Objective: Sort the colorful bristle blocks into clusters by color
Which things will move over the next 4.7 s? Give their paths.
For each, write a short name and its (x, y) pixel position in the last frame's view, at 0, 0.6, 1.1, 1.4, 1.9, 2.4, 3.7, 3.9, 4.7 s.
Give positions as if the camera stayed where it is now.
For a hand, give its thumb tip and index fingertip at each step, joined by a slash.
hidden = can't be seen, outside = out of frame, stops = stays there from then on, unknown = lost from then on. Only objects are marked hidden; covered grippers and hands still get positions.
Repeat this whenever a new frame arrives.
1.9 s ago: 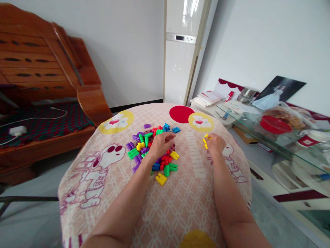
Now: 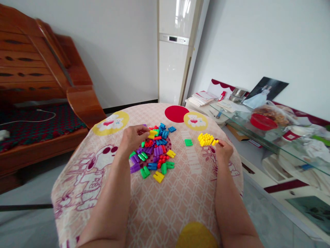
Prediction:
yellow bristle block: (153, 134) (173, 142) (179, 149) (178, 155) (208, 145) hidden hidden hidden hidden
yellow bristle block: (171, 154) (171, 154) (171, 154) (171, 154) (171, 154) (171, 154) (208, 152) (209, 156) (213, 148)
left hand: (148, 134)/(149, 133) (169, 141)/(172, 141) (177, 147)/(181, 147) (181, 149)/(184, 149) (172, 140)/(174, 138) (162, 137)/(164, 136) (159, 135)/(159, 134) stops
right hand: (217, 143)/(215, 140) (216, 142)/(214, 138) (182, 148)/(177, 147) (180, 156)/(177, 153) (210, 146)/(210, 145) (200, 145)/(198, 143) (218, 146)/(214, 145) (211, 149)/(212, 151) (214, 147)/(214, 146)

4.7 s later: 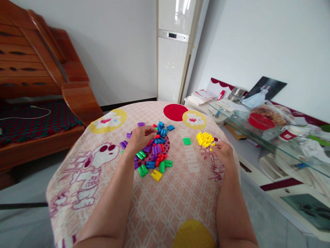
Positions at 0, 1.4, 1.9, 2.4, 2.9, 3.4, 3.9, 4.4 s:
yellow bristle block: (156, 176) (157, 174) (170, 158) (204, 144) hidden hidden hidden hidden
green bristle block: hidden (141, 140) (141, 140) (141, 140) (141, 140) (140, 139) (175, 146) (176, 152)
left hand: (157, 134)/(157, 134) (138, 136)/(139, 136) (138, 134)/(139, 133) (136, 132)/(137, 131) (131, 130)/(133, 128) (138, 137)/(141, 135) (171, 143)/(175, 142) (178, 148)/(179, 146)
right hand: (212, 146)/(213, 145) (156, 177)/(159, 174) (172, 158)/(170, 158) (206, 145)/(205, 145) (199, 143)/(197, 143) (185, 149)/(183, 150) (180, 146)/(176, 144) (178, 152)/(178, 151)

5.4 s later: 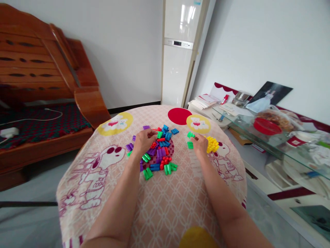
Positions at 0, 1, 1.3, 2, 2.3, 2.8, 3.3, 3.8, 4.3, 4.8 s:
green bristle block: hidden (149, 141) (148, 142) (166, 141) (169, 143) (187, 139) (185, 139) hidden hidden hidden
green bristle block: hidden hidden hidden hidden (143, 146) (143, 146) (143, 140) (171, 141) (192, 140) (191, 141)
left hand: (156, 137)/(157, 135) (145, 134)/(147, 133) (139, 135)/(143, 132) (162, 139)/(165, 136) (166, 141)/(168, 138) (138, 139)/(142, 137) (145, 142)/(148, 141) (169, 141)/(170, 137) (153, 134)/(153, 132) (154, 137)/(158, 130)
right hand: (192, 139)/(191, 139) (189, 139)/(190, 139) (189, 138)/(191, 137) (174, 141)/(172, 140) (176, 143)/(174, 143) (189, 141)/(187, 141) (185, 139)/(184, 140) (175, 141)/(174, 143) (197, 138)/(198, 142) (195, 136)/(196, 140)

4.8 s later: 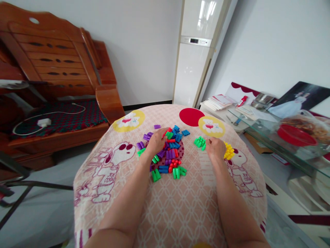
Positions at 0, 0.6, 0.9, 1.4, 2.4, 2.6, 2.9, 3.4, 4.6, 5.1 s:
green bristle block: (169, 135) (179, 136) (181, 139) (197, 142) hidden hidden hidden hidden hidden hidden
green bristle block: (141, 152) (141, 152) (141, 152) (141, 152) (149, 145) (165, 142) (174, 144) (203, 144) hidden hidden
green bristle block: (155, 159) (155, 159) (155, 159) (155, 159) (155, 159) (155, 159) (155, 159) (155, 159) (157, 156) (185, 139)
left hand: (165, 137)/(169, 129) (181, 139)/(178, 136) (184, 141)/(179, 141) (139, 139)/(138, 139) (151, 143)/(149, 141) (165, 139)/(160, 140) (173, 141)/(169, 143) (168, 140)/(167, 140) (159, 154)/(163, 143) (177, 145)/(178, 141)
right hand: (208, 139)/(208, 143) (190, 143)/(189, 141) (183, 144)/(182, 146) (198, 145)/(199, 147) (197, 139)/(195, 139) (179, 147)/(178, 141) (177, 147)/(175, 144) (208, 141)/(206, 141) (197, 141)/(195, 143) (189, 140)/(187, 141)

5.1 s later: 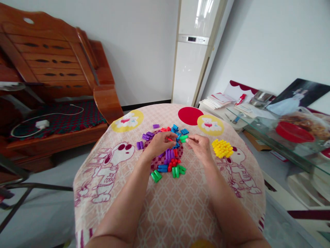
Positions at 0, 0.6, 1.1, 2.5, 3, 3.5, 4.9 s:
green bristle block: (184, 138) (203, 137) hidden hidden hidden hidden hidden
green bristle block: (176, 172) (176, 172) (176, 172) (172, 167) (210, 143) (206, 146) hidden
left hand: (176, 144)/(177, 140) (173, 140)/(174, 138) (172, 140)/(173, 138) (163, 144)/(164, 142) (163, 143)/(164, 142) (164, 143)/(165, 141) (161, 141)/(161, 139)
right hand: (188, 139)/(186, 140) (205, 135)/(204, 136) (205, 135)/(203, 138) (174, 168)/(172, 166) (211, 142)/(210, 140) (209, 142)/(207, 147) (179, 171)/(177, 168)

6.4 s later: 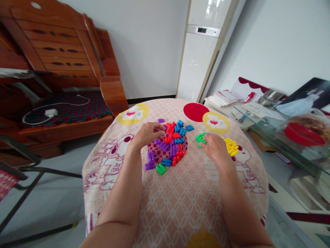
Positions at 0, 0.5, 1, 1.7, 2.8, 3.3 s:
green bristle block: (201, 146) (208, 150) (208, 150) (208, 150) (208, 149) hidden
green bristle block: (160, 169) (172, 154) (183, 139) (198, 143) hidden hidden
left hand: (164, 133)/(165, 132) (164, 134)/(166, 132) (181, 139)/(183, 140) (194, 144)/(197, 143) (179, 132)/(180, 130) (151, 120)/(150, 120)
right hand: (200, 144)/(202, 143) (161, 172)/(158, 172) (185, 140)/(183, 140) (211, 152)/(211, 148) (213, 149)/(210, 147) (204, 145)/(207, 144)

